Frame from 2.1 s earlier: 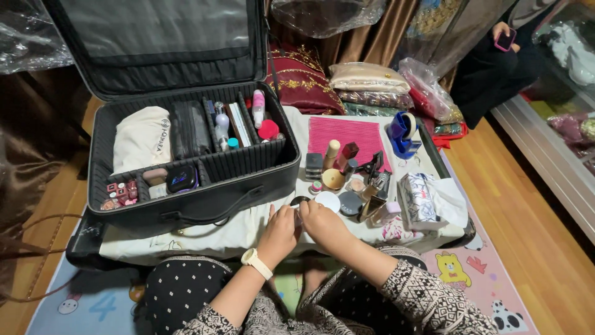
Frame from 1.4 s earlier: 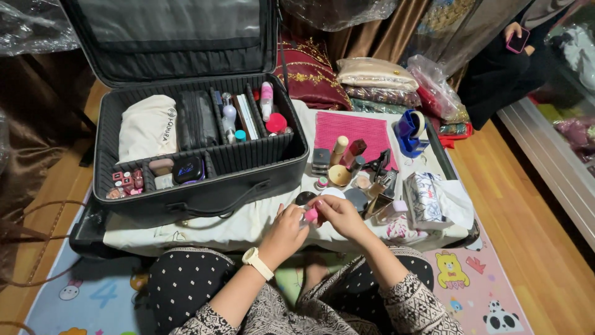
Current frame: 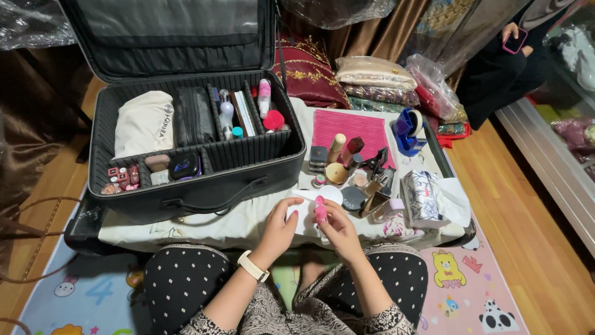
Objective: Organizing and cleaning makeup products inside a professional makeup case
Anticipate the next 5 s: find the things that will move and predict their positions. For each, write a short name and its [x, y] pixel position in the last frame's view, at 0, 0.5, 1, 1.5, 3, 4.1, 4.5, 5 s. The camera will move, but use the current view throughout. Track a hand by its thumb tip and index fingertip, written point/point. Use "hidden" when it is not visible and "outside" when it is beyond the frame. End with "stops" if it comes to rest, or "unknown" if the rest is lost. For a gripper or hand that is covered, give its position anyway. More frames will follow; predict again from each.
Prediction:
small clear bottle with pink flip cap: [321, 215] [321, 213] [327, 207] [315, 208] [313, 203] [318, 200] [311, 203] [323, 203]
white tissue sheet: [302, 215] [301, 205] [299, 227] [298, 235] [304, 237] [306, 235] [304, 234] [302, 228]
left hand: [295, 215]/[303, 202] [301, 222]/[304, 194] [307, 218]/[298, 209] [305, 206]/[309, 200] [301, 207]/[307, 202] [303, 205]/[311, 205] [304, 202]/[312, 202] [296, 200]/[305, 201]
right hand: [319, 221]/[316, 211] [319, 223]/[315, 215] [323, 216]/[320, 207] [314, 214]/[315, 201] [318, 211]/[314, 198] [323, 206]/[319, 195] [317, 212]/[311, 199] [315, 207]/[322, 187]

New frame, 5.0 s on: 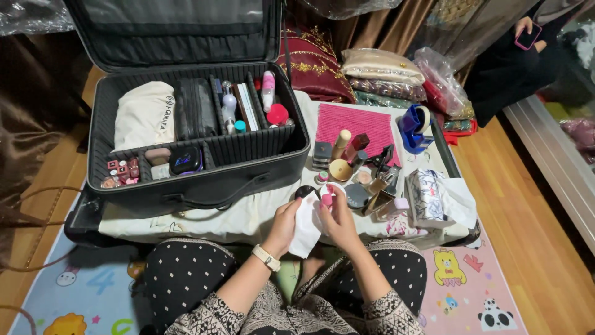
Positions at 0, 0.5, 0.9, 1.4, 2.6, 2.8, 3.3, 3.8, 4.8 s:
small clear bottle with pink flip cap: [327, 200] [311, 192] [287, 192] [287, 191] [281, 191] stops
white tissue sheet: [306, 226] [277, 225] [249, 232] [269, 232] [358, 215] [359, 218] [364, 204] [337, 200] [317, 220]
square cosmetic jar with black lid: [324, 151] [324, 151] [324, 151] [324, 151] [331, 144] [330, 146] [344, 181] [312, 210] [305, 221]
left hand: [301, 198]/[309, 198] [266, 199]/[273, 202] [235, 206]/[243, 206] [258, 206]/[266, 208] [341, 156]/[319, 134] [335, 154]/[318, 136] [346, 196]/[336, 163] [318, 228]/[314, 192] [307, 236]/[311, 203]
right hand: [320, 205]/[327, 185] [308, 192]/[309, 184] [276, 191]/[283, 184] [286, 194]/[289, 175] [368, 216]/[363, 204] [371, 217]/[365, 207] [368, 200]/[369, 195] [317, 225]/[312, 212] [304, 215]/[317, 205]

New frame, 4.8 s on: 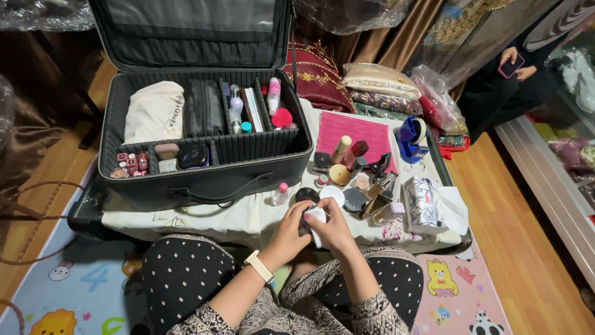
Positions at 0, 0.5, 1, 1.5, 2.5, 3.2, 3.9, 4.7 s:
white tissue sheet: [315, 221] [329, 207] [307, 220] [304, 209] [310, 217] [314, 219] [325, 202] [326, 176]
square cosmetic jar with black lid: [306, 220] [306, 214] [302, 222] [300, 217] [305, 201] [312, 193] [317, 191] [316, 163]
left hand: [305, 237]/[311, 204] [311, 230]/[304, 199] [306, 234]/[309, 201] [303, 234]/[291, 192] [304, 220]/[290, 179] [315, 213]/[295, 175] [317, 210]/[297, 172] [318, 183]/[310, 156]
right hand: [303, 215]/[316, 207] [343, 203]/[336, 200] [303, 221]/[308, 219] [304, 207]/[309, 206] [308, 209]/[312, 210] [308, 211]/[313, 210] [320, 194]/[326, 195] [321, 164]/[325, 164]

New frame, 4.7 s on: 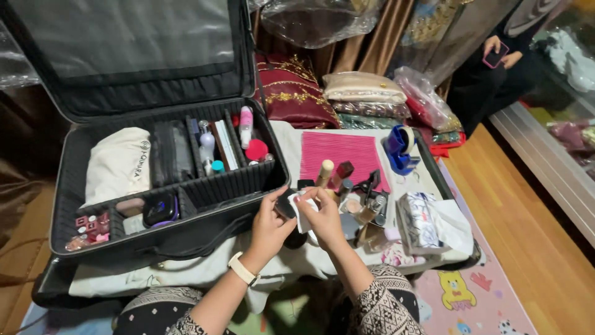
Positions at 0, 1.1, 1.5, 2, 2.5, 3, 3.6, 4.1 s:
square cosmetic jar with black lid: [287, 204] [289, 210] [290, 208] [299, 223] [293, 215] [295, 218] [292, 215] [290, 206]
left hand: [296, 221]/[284, 192] [299, 227]/[288, 199] [299, 225]/[288, 197] [307, 239]/[296, 200] [299, 229]/[280, 183] [299, 234]/[281, 190] [297, 232]/[280, 187] [295, 219]/[288, 193]

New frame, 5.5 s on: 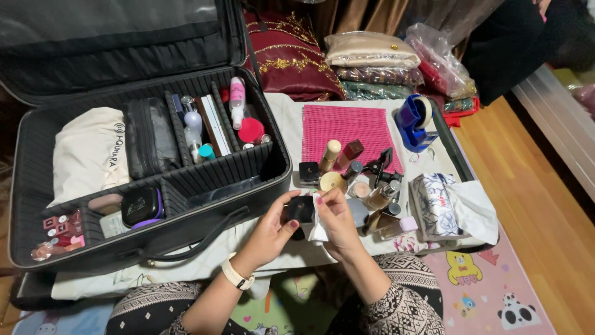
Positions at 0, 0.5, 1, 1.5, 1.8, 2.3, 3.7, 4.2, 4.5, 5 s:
white tissue sheet: [318, 226] [318, 227] [309, 231] [323, 227] [313, 235] [322, 219] [315, 232] [310, 231] [307, 233] [313, 229]
left hand: [301, 221]/[300, 190] [297, 217]/[293, 184] [304, 222]/[286, 183] [302, 225]/[302, 197] [295, 217]/[297, 192] [296, 216]/[300, 194] [296, 217]/[291, 185] [291, 214]/[295, 189] stops
right hand: [317, 201]/[323, 205] [318, 200]/[322, 206] [309, 207]/[318, 210] [317, 203]/[325, 207] [309, 213]/[319, 215] [318, 197]/[325, 203] [311, 209]/[320, 211] [308, 211]/[318, 214] [304, 215]/[318, 217] [310, 206]/[320, 212]

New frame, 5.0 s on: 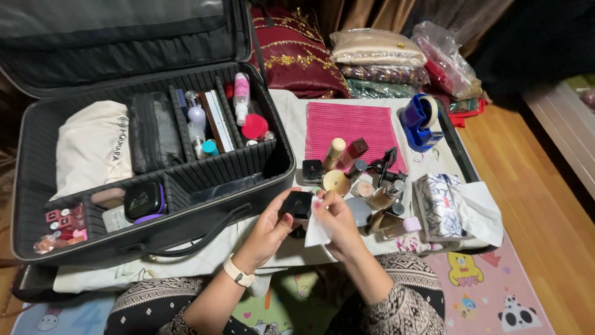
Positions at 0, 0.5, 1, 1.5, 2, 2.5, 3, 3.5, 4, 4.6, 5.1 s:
white tissue sheet: [316, 228] [321, 224] [312, 228] [301, 239] [307, 237] [306, 237] [296, 243] [319, 225] [308, 226] [315, 220] [310, 219]
left hand: [293, 212]/[297, 187] [292, 212]/[300, 190] [283, 205]/[298, 185] [294, 221]/[298, 189] [293, 223]/[305, 196] [296, 224]/[302, 195] [291, 219]/[297, 191] [281, 215]/[294, 191] [296, 221]/[301, 193] [301, 216]/[303, 188] [303, 214]/[302, 188]
right hand: [313, 205]/[323, 210] [320, 196]/[328, 204] [315, 203]/[322, 211] [301, 222]/[313, 225] [312, 216]/[321, 222] [311, 222]/[319, 226] [300, 219]/[313, 229] [331, 203]/[339, 212] [309, 221]/[317, 220] [315, 206]/[322, 210] [311, 211]/[319, 214]

